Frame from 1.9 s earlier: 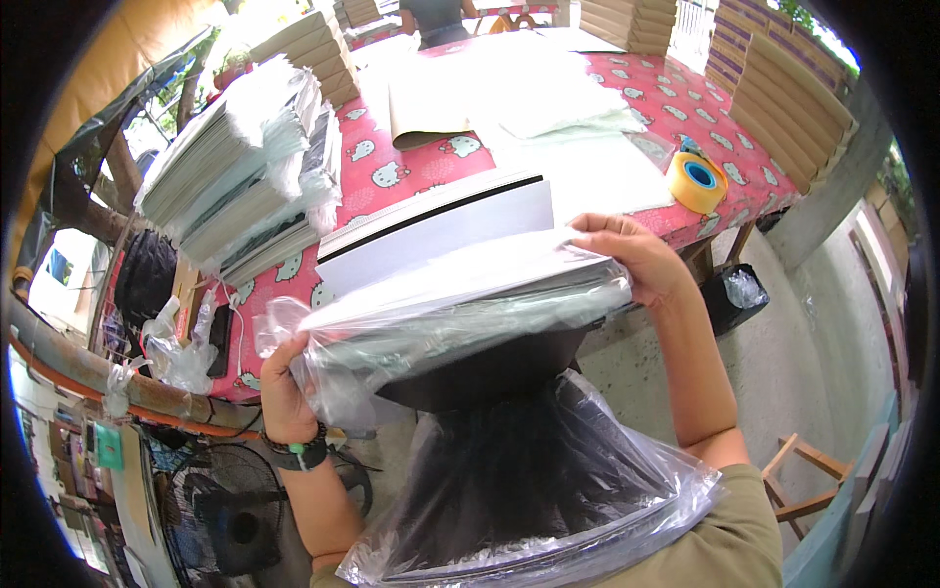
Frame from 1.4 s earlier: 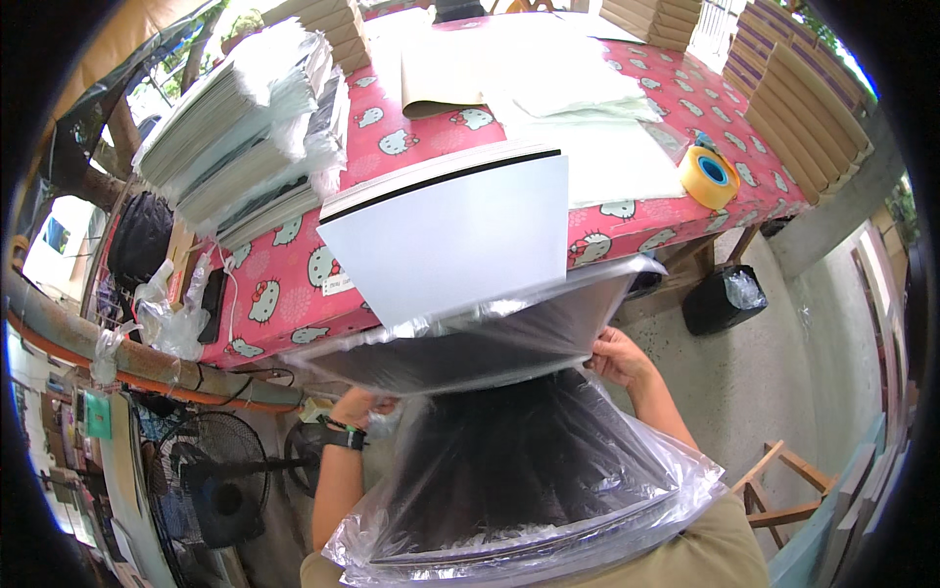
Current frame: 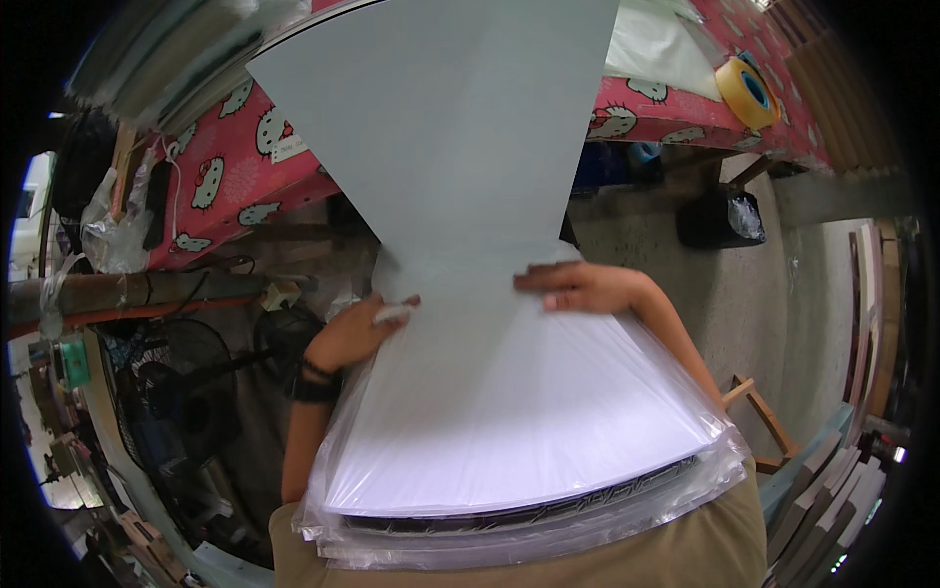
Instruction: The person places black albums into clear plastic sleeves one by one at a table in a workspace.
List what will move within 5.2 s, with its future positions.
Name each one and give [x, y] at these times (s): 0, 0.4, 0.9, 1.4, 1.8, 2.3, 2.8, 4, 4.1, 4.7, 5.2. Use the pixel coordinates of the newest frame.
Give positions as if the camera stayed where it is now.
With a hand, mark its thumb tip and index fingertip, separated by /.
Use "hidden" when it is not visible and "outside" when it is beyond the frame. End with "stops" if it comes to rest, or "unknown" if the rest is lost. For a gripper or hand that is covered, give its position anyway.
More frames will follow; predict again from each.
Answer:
black and white album board: [507, 404] [509, 390] [532, 427] stops
black and white album board: [448, 125] [448, 125] [448, 125] [448, 125] [448, 125] [448, 125] [448, 125] [448, 125] [448, 125] [448, 125] [483, 125]
clear plastic sleeve: [511, 412] [514, 397] [528, 430] stops
clear plastic sleeve: hidden hidden hidden [436, 167] [439, 161] [446, 202] [467, 192] [610, 232] [535, 260] [373, 247] [445, 55]
clear plastic sleeve: [374, 309] [377, 278] [272, 236] [373, 159] [362, 149] [396, 146] hidden hidden hidden hidden [290, 217]
left hand: [401, 324]/[412, 303] [390, 279]/[383, 281] [262, 209]/[348, 126] [405, 107]/[431, 91] [415, 108]/[432, 110] [446, 146]/[450, 134] [363, 156]/[398, 138] [282, 344]/[332, 300] [212, 293]/[261, 241] [192, 238]/[233, 184] [238, 124]/[223, 103]
right hand: [549, 308]/[523, 286] [563, 243]/[567, 249] [570, 54]/[578, 65] [473, 110]/[475, 112] [467, 110]/[481, 130] [463, 117]/[474, 116] [478, 136]/[456, 126] [763, 179]/[698, 99] [706, 208]/[619, 120] [652, 279]/[607, 253] [644, 43]/[628, 45]

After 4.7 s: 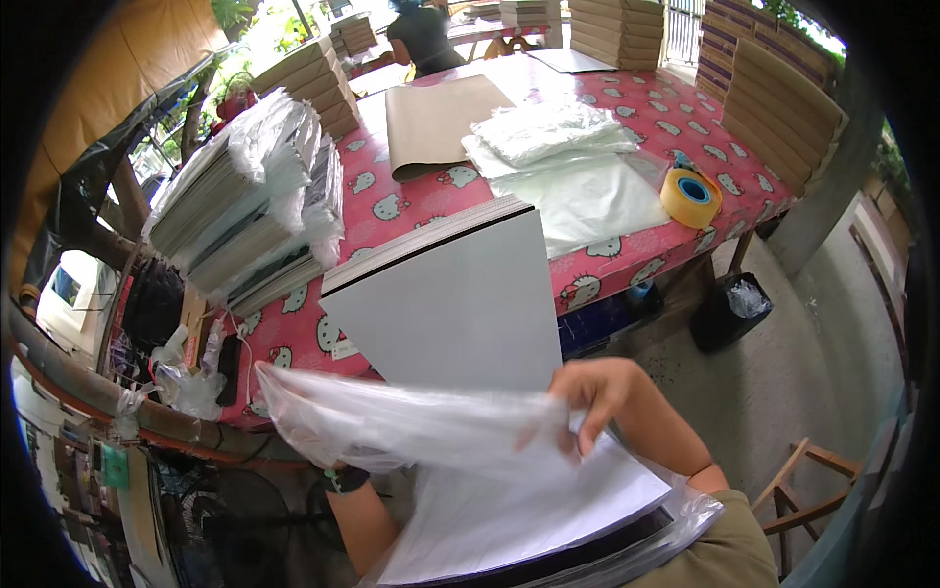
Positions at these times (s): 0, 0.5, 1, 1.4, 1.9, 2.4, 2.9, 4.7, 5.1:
black and white album board: [458, 316] [464, 344] [496, 431] [522, 500] stops
black and white album board: hidden [463, 314] [463, 314] [463, 314] [463, 314] [463, 314] [463, 314] [477, 341] [487, 374]
clear plastic sleeve: [419, 419] [443, 298] [506, 435] [537, 527] [532, 520] [526, 505] stops
clear plastic sleeve: hidden [357, 397] [387, 418] [397, 431] [396, 403] [452, 381] [446, 384] [443, 298] [474, 358]
left hand: [282, 401]/[314, 369] [315, 328]/[302, 308] [422, 439]/[420, 442] [405, 429]/[391, 433] [374, 365]/[403, 309] [434, 336]/[452, 309] [419, 343]/[440, 363] [333, 305]/[312, 281] [331, 366]/[343, 355]
right hand: [601, 408]/[564, 400] [566, 241]/[558, 245] [586, 376]/[580, 372] [586, 351]/[585, 344] [501, 409]/[498, 398] [467, 345]/[471, 354] [476, 346]/[480, 351] [560, 249]/[545, 211] [585, 276]/[576, 277]

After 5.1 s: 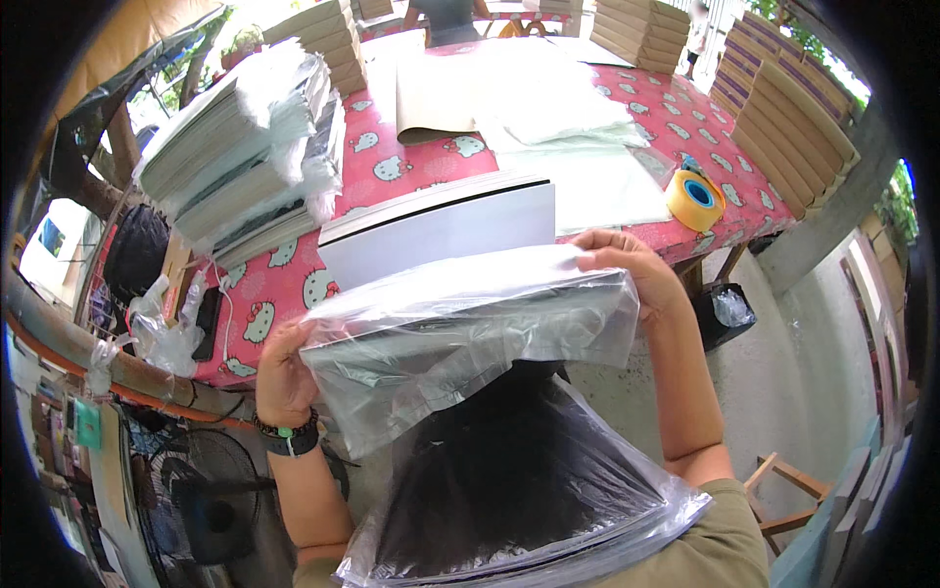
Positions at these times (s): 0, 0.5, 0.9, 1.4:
black and white album board: [473, 350] [495, 436] [499, 489] [481, 476]
clear plastic sleeve: [467, 331] [495, 440] [508, 491] [487, 481]
left hand: [311, 330]/[324, 319] [409, 419]/[406, 424] [390, 428]/[412, 393] [432, 421]/[438, 414]
right hand: [590, 257]/[579, 257] [555, 371]/[552, 367] [578, 429]/[534, 424] [566, 285]/[563, 283]

